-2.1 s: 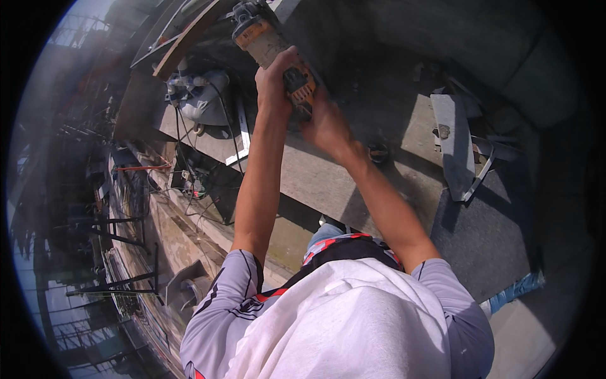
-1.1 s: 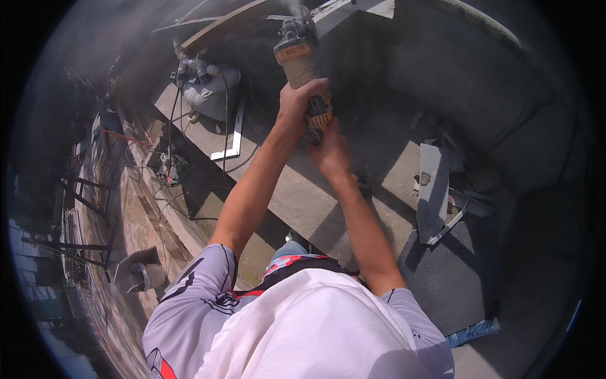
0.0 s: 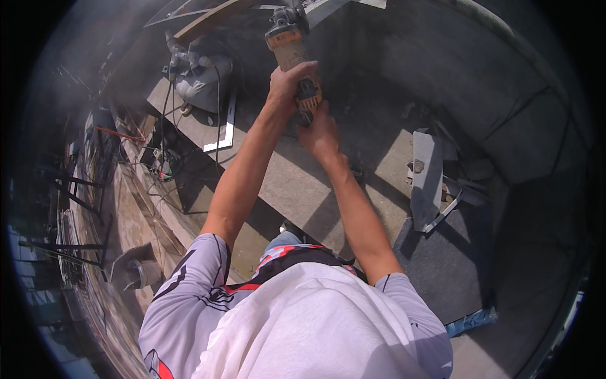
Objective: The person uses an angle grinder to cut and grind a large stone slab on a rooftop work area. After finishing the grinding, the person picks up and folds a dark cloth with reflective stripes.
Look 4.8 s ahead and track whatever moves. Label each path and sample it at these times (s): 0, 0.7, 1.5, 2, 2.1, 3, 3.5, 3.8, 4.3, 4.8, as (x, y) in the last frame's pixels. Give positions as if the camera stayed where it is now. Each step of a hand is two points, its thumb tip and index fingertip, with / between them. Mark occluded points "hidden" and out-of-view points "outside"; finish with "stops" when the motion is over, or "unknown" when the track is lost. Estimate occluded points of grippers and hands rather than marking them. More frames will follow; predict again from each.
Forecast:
orange and black angle grinder: (294, 60) (294, 66) (295, 65) (294, 69) (293, 66) (295, 68) (295, 64) (297, 68) (296, 72) (294, 64)
left hand: (314, 64)/(310, 64) (318, 76)/(311, 74) (318, 70)/(310, 69) (315, 74)/(311, 73) (314, 71)/(310, 70) (318, 74)/(310, 72) (317, 78)/(309, 74) (318, 80)/(311, 77) (316, 84)/(312, 80) (315, 77)/(310, 74)

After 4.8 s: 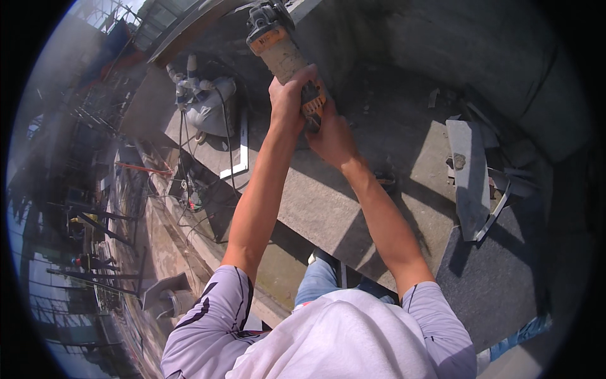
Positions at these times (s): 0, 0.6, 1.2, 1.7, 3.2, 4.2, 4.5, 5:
orange and black angle grinder: (285, 62) (291, 73) (286, 63) (290, 71) (294, 75) (295, 76) (290, 69) (291, 72)
left hand: (312, 70)/(305, 69) (318, 80)/(313, 80) (312, 71)/(306, 69) (318, 75)/(313, 74) (320, 82)/(315, 80) (320, 84)/(318, 83) (315, 76)/(313, 76) (316, 78)/(314, 78)
right hand: (310, 129)/(323, 101) (315, 138)/(328, 116) (310, 129)/(325, 106) (317, 135)/(330, 116) (318, 138)/(332, 118) (320, 143)/(333, 121) (315, 136)/(328, 115) (316, 138)/(329, 119)

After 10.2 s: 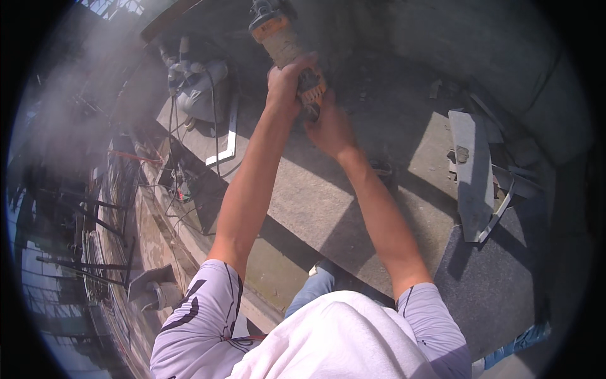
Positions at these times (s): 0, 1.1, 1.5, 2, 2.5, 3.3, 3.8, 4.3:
orange and black angle grinder: (285, 50) (287, 51) (289, 58) (290, 58) (288, 56) (291, 60) (291, 59) (294, 67)
left hand: (312, 55)/(306, 56) (313, 56)/(307, 56) (317, 63)/(311, 62) (316, 66)/(311, 63) (317, 61)/(309, 60) (314, 64)/(314, 65) (315, 64)/(314, 63) (319, 75)/(319, 71)
right hand: (309, 118)/(324, 97) (312, 118)/(324, 97) (314, 125)/(327, 104) (314, 125)/(327, 104) (313, 121)/(326, 100) (315, 125)/(326, 101) (315, 127)/(327, 101) (319, 135)/(330, 111)

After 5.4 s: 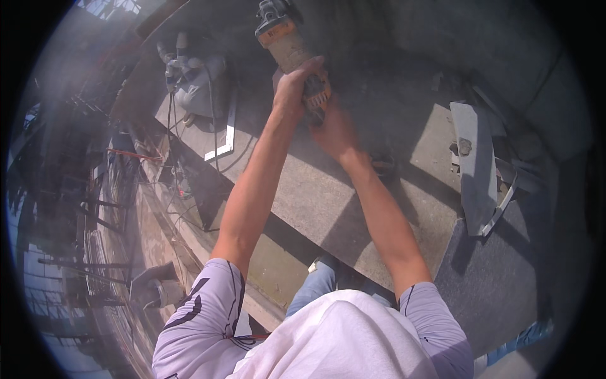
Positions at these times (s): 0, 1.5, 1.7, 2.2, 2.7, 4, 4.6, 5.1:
orange and black angle grinder: (291, 55) (294, 58) (290, 52) (294, 60) (297, 61) stops
left hand: (319, 59)/(313, 59) (320, 63)/(319, 63) (316, 58)/(315, 58) (320, 65)/(318, 64) (319, 69)/(322, 67) (322, 70)/(320, 69) stops
right hand: (313, 121)/(329, 99) (320, 124)/(332, 104) (316, 120)/(328, 99) (321, 127)/(332, 107) (321, 129)/(335, 108) stops

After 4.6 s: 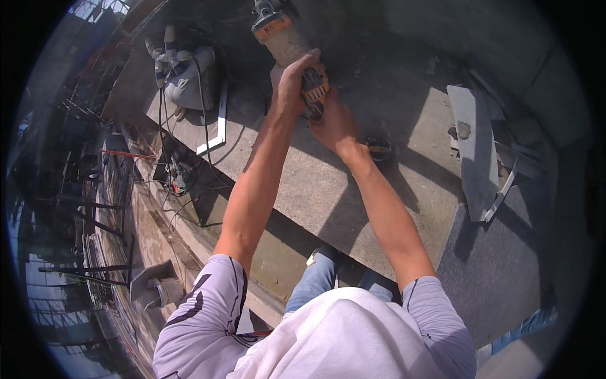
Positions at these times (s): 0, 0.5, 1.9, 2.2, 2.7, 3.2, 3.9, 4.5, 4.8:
orange and black angle grinder: (287, 49) (288, 50) (284, 49) (290, 55) (291, 52) (291, 53) (293, 58) (291, 53) (296, 61)
left hand: (314, 53)/(313, 53) (312, 58)/(314, 56) (311, 53)/(307, 54) (316, 61)/(317, 60) (314, 57)/(312, 57) (318, 66)/(316, 66) (317, 69)/(320, 69) (318, 62)/(316, 64) (321, 72)/(322, 72)
right hand: (314, 116)/(327, 92) (316, 119)/(328, 97) (311, 117)/(324, 92) (316, 124)/(330, 102) (316, 122)/(329, 100) (314, 122)/(329, 96) (318, 126)/(332, 105) (314, 119)/(327, 99) (318, 126)/(332, 107)

